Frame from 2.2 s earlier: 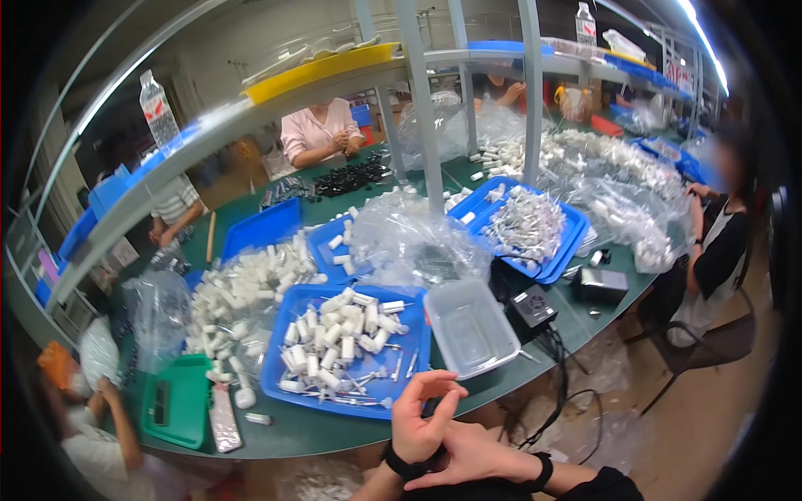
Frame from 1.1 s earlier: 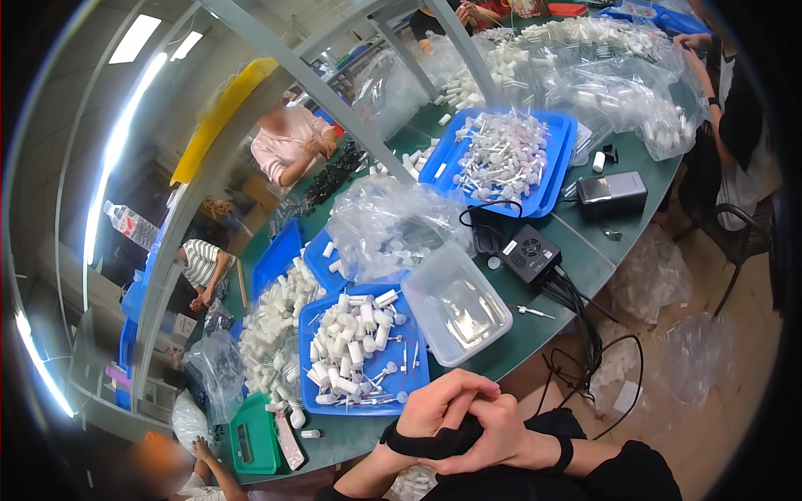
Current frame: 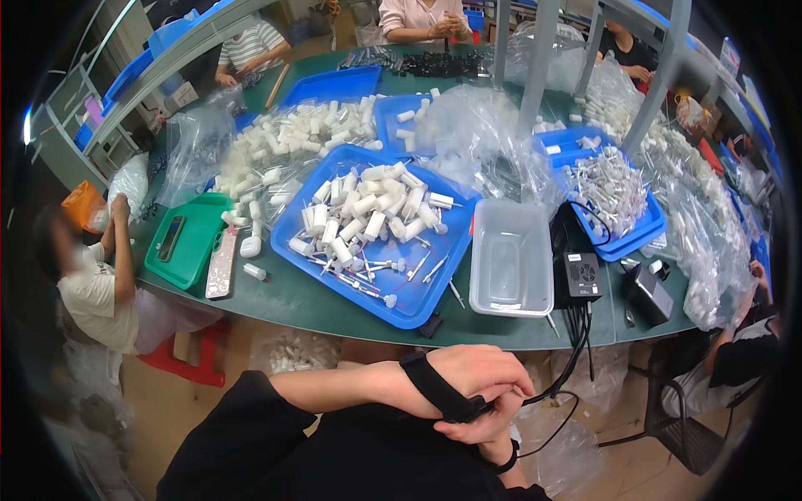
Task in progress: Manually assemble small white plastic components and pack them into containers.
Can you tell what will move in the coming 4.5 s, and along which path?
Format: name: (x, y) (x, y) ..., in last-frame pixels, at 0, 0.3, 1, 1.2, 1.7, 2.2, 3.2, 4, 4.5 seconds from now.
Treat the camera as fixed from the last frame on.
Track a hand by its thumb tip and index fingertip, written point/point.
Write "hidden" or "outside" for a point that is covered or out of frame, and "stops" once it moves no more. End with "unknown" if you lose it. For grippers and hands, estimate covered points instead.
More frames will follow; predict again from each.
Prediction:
white plastic pump component: hidden hidden hidden hidden (378, 222) (353, 230) (364, 270) (460, 272) (449, 295)
clear plastic tube: hidden hidden hidden hidden hidden hidden hidden (538, 289) (494, 302)
left hand: (496, 402)/(524, 386) (517, 366)/(533, 358) (428, 256)/(424, 230) (376, 223)/(370, 208) (378, 232)/(372, 217) (343, 235)/(357, 205) (362, 287)/(370, 266) (440, 290)/(448, 256) (430, 314)/(440, 287)
right hand: (423, 440)/(466, 381) (464, 417)/(484, 373) (372, 400)/(395, 349) (407, 330)/(419, 303) (410, 255)/(401, 229) (458, 307)/(456, 296) (511, 159)/(513, 159) (529, 302)/(538, 270) (474, 318)/(476, 276)

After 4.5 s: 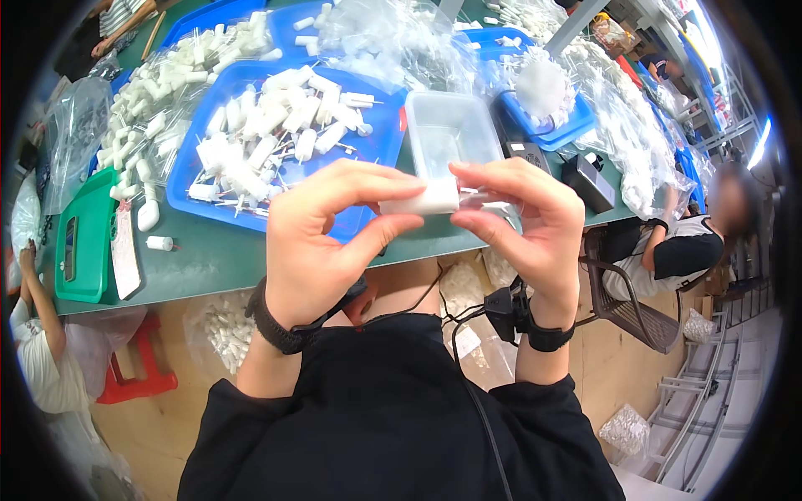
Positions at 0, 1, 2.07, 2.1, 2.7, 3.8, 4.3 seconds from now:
white plastic pump component: (424, 197) (433, 241) (432, 236) (430, 232) (433, 260) (427, 237) (421, 225)
clear plastic tube: (481, 197) (477, 246) hidden hidden hidden hidden hidden
left hand: (401, 225)/(413, 188) (380, 246)/(390, 217) (389, 255)/(386, 220) (391, 257)/(383, 210) (390, 262)/(404, 244) (335, 259)/(337, 221) (311, 233)/(312, 200)
right hand: (456, 219)/(456, 167) (429, 254)/(436, 213) (412, 248)/(419, 206) (413, 245)/(421, 202) (415, 266)/(419, 230) (438, 187)/(424, 259) (430, 182)/(417, 245)

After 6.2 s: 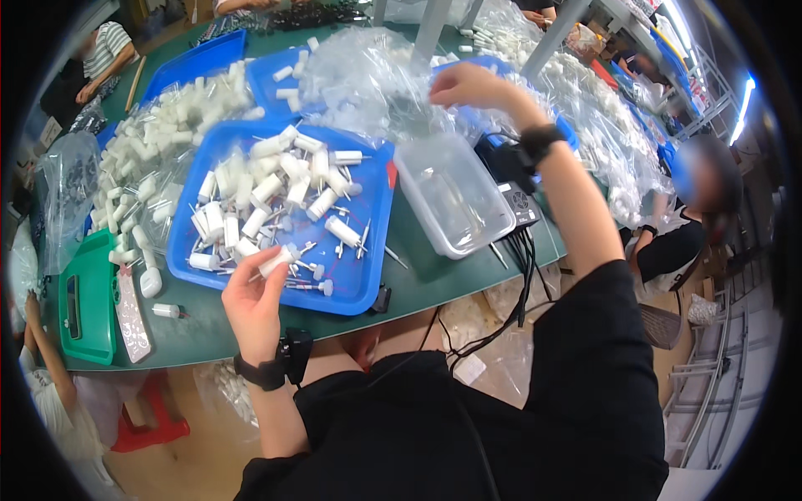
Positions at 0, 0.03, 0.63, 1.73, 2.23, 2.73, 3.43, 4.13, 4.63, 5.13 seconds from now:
white plastic pump component: (277, 261) (276, 262) (285, 269) (235, 291) (297, 297) (289, 323) (332, 361) (324, 386) (338, 363) (339, 378)
clear plastic tube: hidden hidden hidden hidden (353, 313) (365, 348) (389, 349) (363, 380) (375, 355) hidden
left hand: (284, 266)/(276, 245) (285, 267)/(276, 245) (295, 275)/(287, 256) (246, 303)/(225, 287) (291, 310)/(249, 252) (267, 334)/(264, 292) (320, 372)/(306, 346) (323, 399)/(313, 376) (312, 377)/(302, 360) (330, 388)/(318, 382)
right hand: (432, 100)/(431, 99) (446, 101)/(445, 100) (463, 107)/(465, 99) (291, 170)/(286, 150) (335, 323)/(329, 295) (361, 359)/(360, 329) (380, 360)/(377, 331) (349, 388)/(337, 367) (343, 370)/(329, 346) (349, 387)/(329, 376)

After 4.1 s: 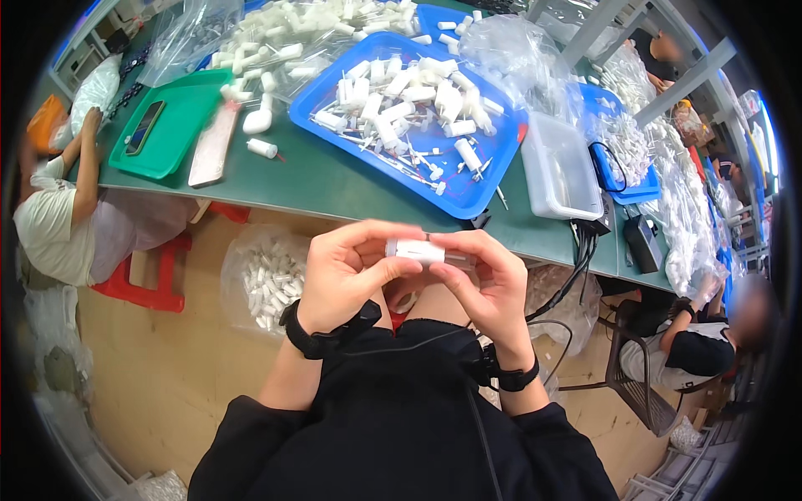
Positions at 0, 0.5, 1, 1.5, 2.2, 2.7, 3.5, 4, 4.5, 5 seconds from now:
white plastic pump component: (417, 252) (451, 228) (457, 232) (462, 234) (467, 240) (487, 258) (478, 264) (476, 261) (448, 264) (454, 264)
clear plastic tube: (460, 261) (491, 232) hidden hidden hidden hidden hidden hidden hidden hidden
left hand: (409, 265)/(415, 236) (414, 236)/(421, 209) (436, 244)/(442, 221) (434, 242)/(443, 230) (440, 250)/(439, 223) (460, 251)/(470, 237) (464, 269)/(475, 245) (401, 266)/(413, 246) (407, 255)/(416, 243) (412, 259)/(422, 248)
right hand: (439, 267)/(441, 238) (449, 239)/(453, 207) (454, 252)/(454, 220) (457, 253)/(463, 218) (469, 252)/(475, 217) (489, 274)/(498, 242) (482, 266)/(468, 270) (467, 254)/(453, 270) (456, 231)/(435, 266) (460, 231)/(447, 276)

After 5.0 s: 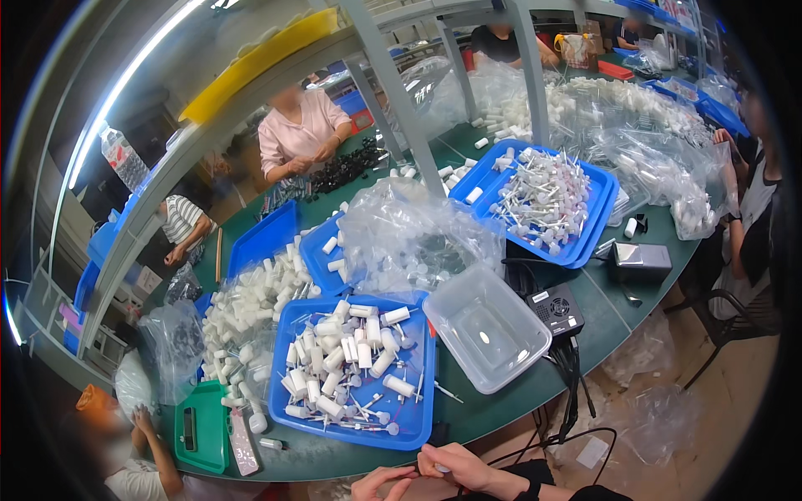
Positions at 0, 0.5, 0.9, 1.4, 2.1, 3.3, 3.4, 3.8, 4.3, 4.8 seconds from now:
white plastic pump component: (442, 467) (444, 463) (449, 453) (442, 461) (433, 472) (405, 430) (394, 421) (376, 442) (405, 416) (393, 397)
left hand: (407, 480)/(410, 469) (413, 478)/(417, 468) (404, 471)/(410, 462) (403, 475)/(409, 464) (432, 479)/(427, 464) (396, 431)/(387, 407) (377, 420)/(378, 397) (362, 456)/(366, 412) (392, 429)/(386, 397) outside/(168, 416)
right hand: (431, 443)/(444, 476) (440, 437)/(446, 475) (421, 455)/(437, 472) (441, 440)/(460, 469) (436, 455)/(431, 473) (419, 420)/(401, 437) (408, 426)/(394, 426) (391, 457)/(386, 433) (412, 433)/(409, 416) (411, 432)/(414, 389)

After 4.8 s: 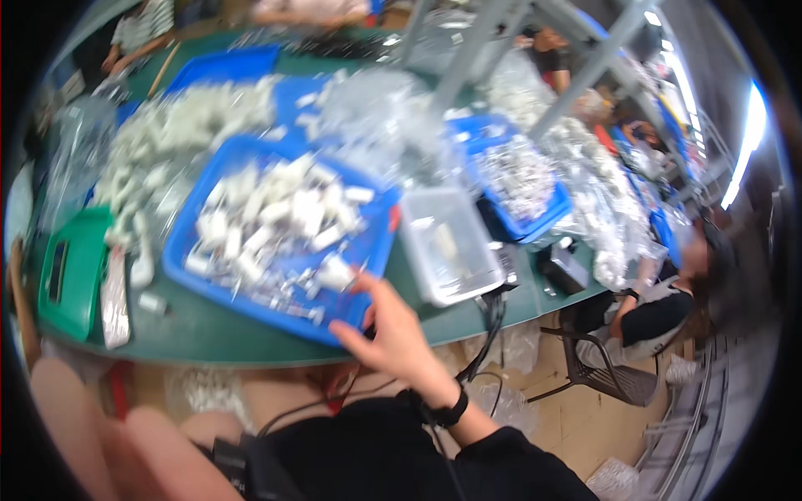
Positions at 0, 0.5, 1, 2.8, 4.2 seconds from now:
white plastic pump component: (331, 278) (328, 296) stops
left hand: (148, 462)/(125, 157) (157, 401)/outside unknown
right hand: (340, 325)/(358, 276) (376, 331)/(380, 309) (377, 329)/(375, 318) stops

